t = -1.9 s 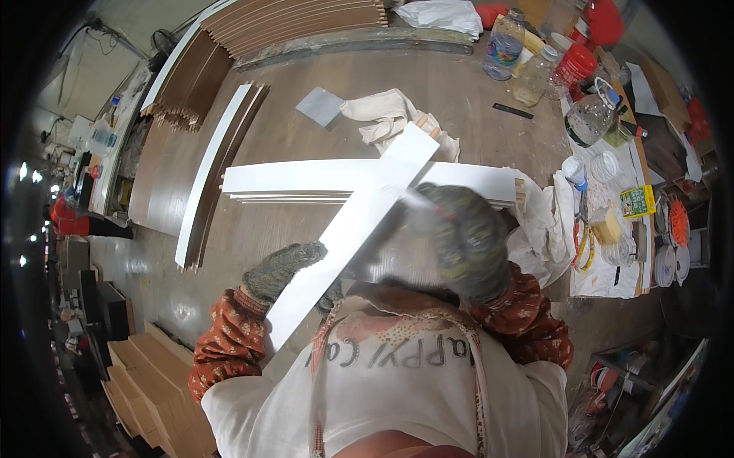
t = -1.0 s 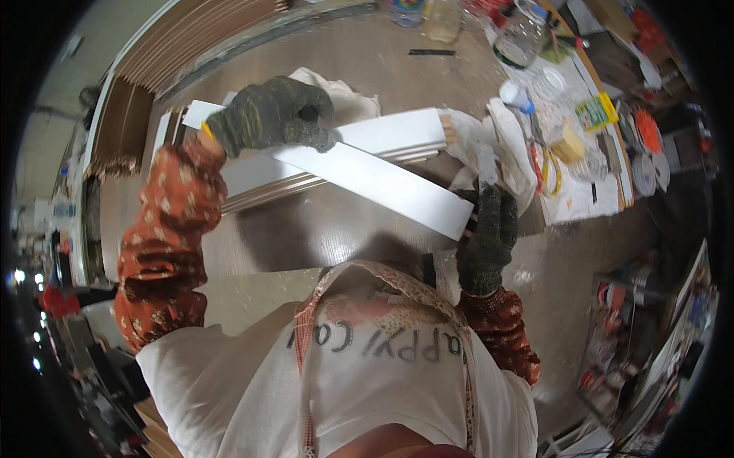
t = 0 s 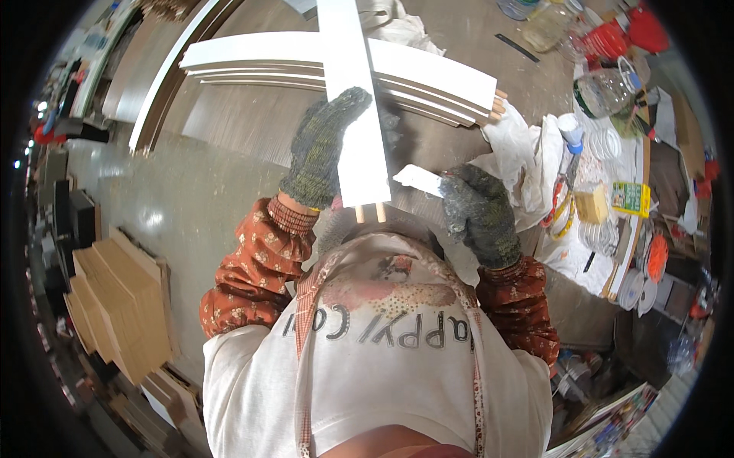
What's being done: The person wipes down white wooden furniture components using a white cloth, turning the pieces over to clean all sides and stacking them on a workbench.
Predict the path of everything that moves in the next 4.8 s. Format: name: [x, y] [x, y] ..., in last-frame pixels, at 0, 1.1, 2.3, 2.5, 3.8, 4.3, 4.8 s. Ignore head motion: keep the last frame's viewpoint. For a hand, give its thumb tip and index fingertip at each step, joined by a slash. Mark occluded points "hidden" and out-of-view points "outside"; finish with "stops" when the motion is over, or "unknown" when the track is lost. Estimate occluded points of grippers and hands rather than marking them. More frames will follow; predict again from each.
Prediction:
thin metal scraper blade: [427, 181] [420, 169] [422, 174] [429, 151] [421, 181] [429, 191] [424, 173]
left hand: [361, 126]/[361, 103] [347, 113]/[356, 98] [355, 117]/[360, 97] [353, 111]/[358, 97] [352, 118]/[360, 94] stops
right hand: [449, 186]/[442, 180] [441, 185]/[434, 172] [452, 171]/[443, 166] [458, 162]/[450, 152] [452, 193]/[448, 178] [456, 203]/[455, 177] [453, 183]/[451, 166]

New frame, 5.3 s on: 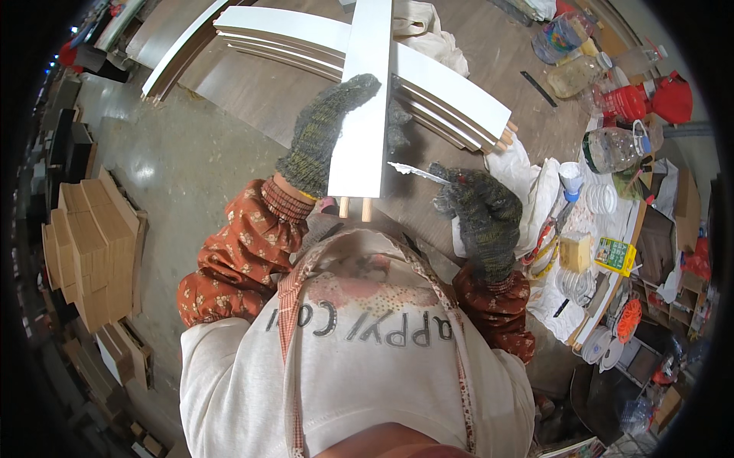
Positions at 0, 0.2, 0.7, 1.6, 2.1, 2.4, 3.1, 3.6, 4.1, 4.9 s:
long white board with dowels: [368, 60] [365, 57] [370, 59] [370, 63] [367, 60] [367, 58] [376, 62] [326, 47] [304, 49] [291, 5]
thin metal scraper blade: [423, 174] [415, 171] [422, 179] [423, 184] [430, 202] [419, 175] [446, 164] [486, 159] [516, 149] [329, 148]
left hand: [356, 99]/[372, 96] [348, 92]/[380, 86] [359, 88]/[377, 88] [366, 119]/[377, 95] [366, 108]/[373, 88] [373, 114]/[381, 92] [378, 115]/[366, 66] [318, 126]/[328, 103] [317, 108]/[312, 93] [336, 57]/[320, 40]
right hand: [457, 187]/[448, 174] [446, 184]/[435, 175] [444, 198]/[444, 180] [448, 207]/[452, 183] [466, 204]/[456, 186] [449, 180]/[442, 166] [479, 182]/[474, 169] [507, 176]/[503, 169] [512, 172]/[513, 181] [370, 161]/[353, 132]

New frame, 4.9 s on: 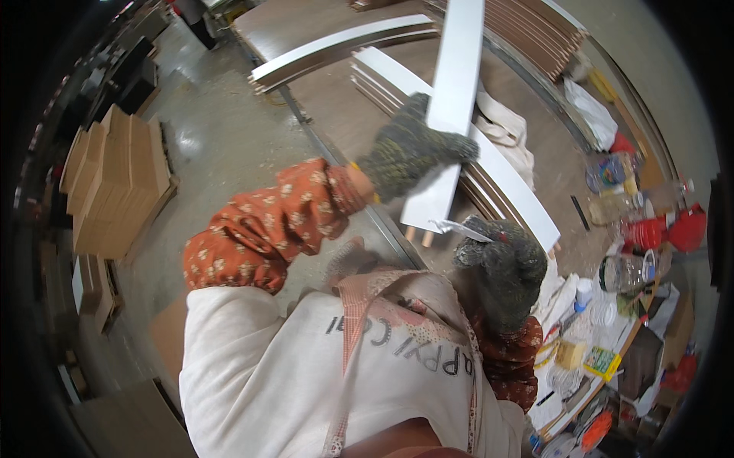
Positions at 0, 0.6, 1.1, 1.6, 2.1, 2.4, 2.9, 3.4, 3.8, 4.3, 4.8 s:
long white board with dowels: [455, 92] [370, 31] [347, 3] outside outside [237, 67] [200, 48] [186, 45] [214, 51] [224, 66] [229, 59]
thin metal scraper blade: [462, 230] [405, 138] [383, 74] [495, 302] [522, 317] [536, 346] [516, 376] hidden hidden hidden hidden
gray square sanding pad: [430, 57] [430, 57] [430, 57] [430, 57] [430, 57] [430, 57] [430, 57] [430, 57] [430, 57] [413, 31] [267, 61]
left hand: [473, 155]/[461, 131] [364, 92]/[350, 46] [302, 77]/[299, 44] [304, 34]/[316, 14] [281, 35]/[292, 34] [253, 51]/[257, 45] [241, 61]/[239, 50] [236, 62]/[227, 47] [240, 96]/[231, 85] [247, 97]/[240, 85] [253, 95]/[246, 84]
right hand: [487, 251]/[485, 228] [399, 148]/[406, 141] [400, 87]/[400, 81] [465, 311]/[486, 314] [507, 332]/[521, 332] [520, 367]/[533, 366] [513, 395]/[523, 391] [562, 265]/[582, 258] [455, 80]/[470, 69] [416, 50]/[426, 23] [277, 72]/[263, 54]

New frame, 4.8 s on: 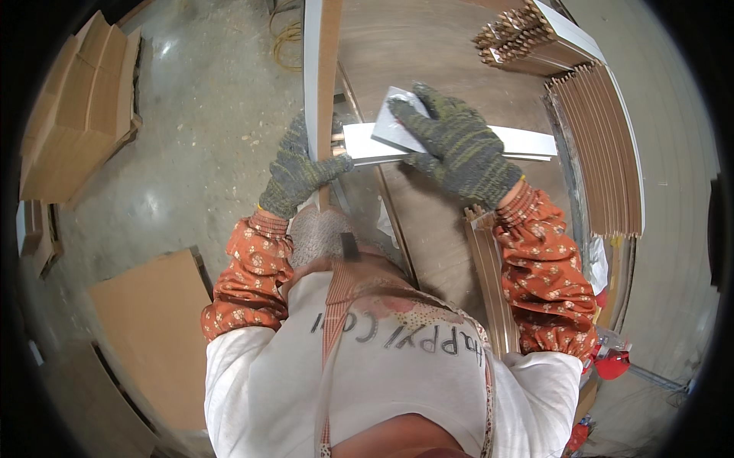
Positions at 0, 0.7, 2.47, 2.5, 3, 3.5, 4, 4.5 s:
long white board with dowels: [321, 57] [315, 61] [309, 48] [311, 44] [480, 101] [514, 178] [534, 188] [534, 188]
long white board with dowels: [535, 295] [535, 295] [535, 295] [535, 295] [535, 295] [535, 295] [535, 295] [499, 293]
gray square sanding pad: [399, 119] [389, 114] [372, 111] [391, 99] [607, 259] [548, 377] [528, 405] [533, 366]
left hand: [350, 161]/[331, 118] [348, 160]/[332, 123] [349, 157]/[332, 115] [350, 157]/[333, 117] [399, 185]/[397, 136] [458, 221]/[472, 164] [506, 312]/[562, 298] [514, 329]/[536, 311]
right hand: [408, 154]/[397, 101] [397, 144]/[374, 99] [403, 135]/[396, 90] [418, 126]/[412, 83] [601, 272]/[623, 259] [547, 395]/[566, 385] [531, 415]/[541, 413] [539, 387]/[552, 390]

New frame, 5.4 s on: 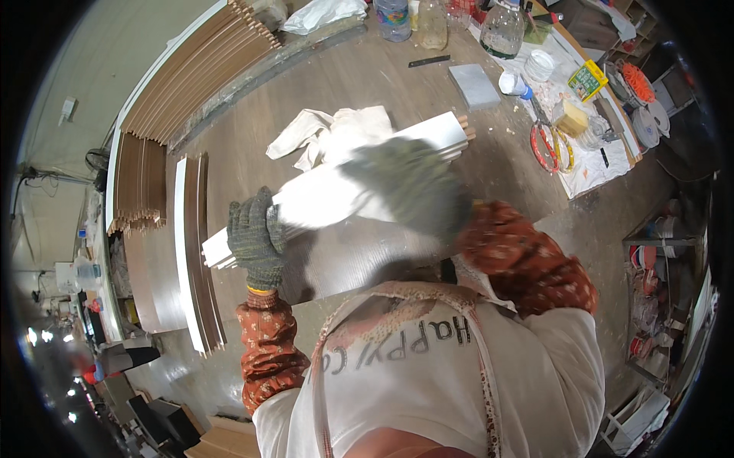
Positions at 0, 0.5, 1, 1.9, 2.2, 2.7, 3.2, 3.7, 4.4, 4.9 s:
long white board with dowels: [327, 185] [327, 185] [327, 185] [295, 201] [285, 197] [239, 224] [267, 212] [309, 189] stops
crumpled white cloth: [338, 189] [341, 105] [320, 146] [174, 275] [179, 251] [239, 214] [158, 272] [305, 156] [436, 138] [436, 138]
left hand: [277, 210]/[268, 190] [328, 230]/[292, 187] [353, 184]/[330, 139] [188, 272]/[185, 267] [192, 243]/[184, 242] [271, 215]/[248, 185] [180, 266]/[177, 264] [271, 231]/[246, 199] [272, 233]/[253, 198] [286, 232]/[259, 188]
right hand: [384, 181]/[356, 160] [400, 171]/[396, 126] [384, 120]/[378, 100] [352, 189]/[328, 155] [337, 167]/[351, 143] [361, 151]/[342, 149] [293, 206]/[268, 157] [347, 170]/[322, 152] [600, 131]/[606, 116] [620, 137]/[624, 131]

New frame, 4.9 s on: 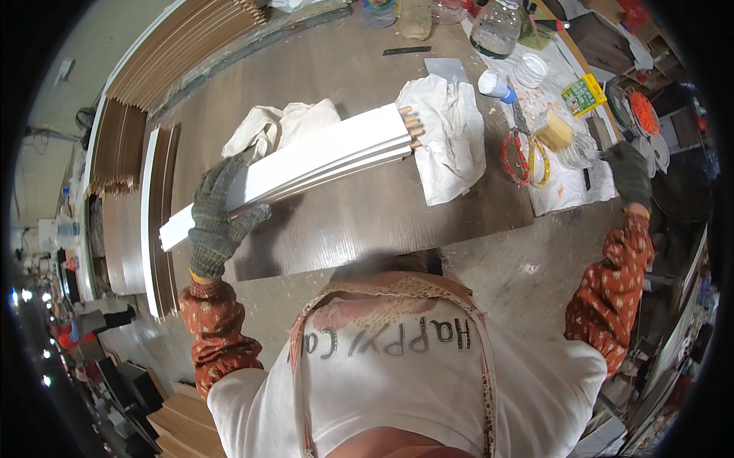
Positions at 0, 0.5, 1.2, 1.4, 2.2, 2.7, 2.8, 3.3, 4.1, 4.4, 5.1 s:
long white board with dowels: [287, 164] [287, 163] [288, 178] [278, 182] [270, 179] [259, 194] [258, 197] [265, 188] [268, 194] [267, 194] [263, 187]
thin metal scraper blade: [600, 156] [525, 181] [451, 148] [436, 146] [413, 133] [407, 132] [399, 136] [378, 225] [360, 235] [360, 236] [362, 210]
left hand: [267, 209]/[242, 160] [279, 197]/[270, 150] [269, 201]/[284, 152] [258, 206]/[272, 156] [320, 193]/[324, 186] [308, 213]/[310, 203] [305, 217]/[301, 203] [287, 225]/[291, 208] [289, 219]/[297, 211] [288, 218]/[295, 213] [285, 219]/[291, 204]
right hand: [610, 155]/[614, 150] [534, 187]/[527, 163] [454, 173]/[440, 165] [443, 167]/[427, 165] [424, 164]/[413, 157] [423, 150]/[406, 145] [415, 153]/[399, 151] [400, 218]/[385, 209] [388, 232]/[377, 227] [389, 228]/[376, 223] [384, 211]/[371, 203]

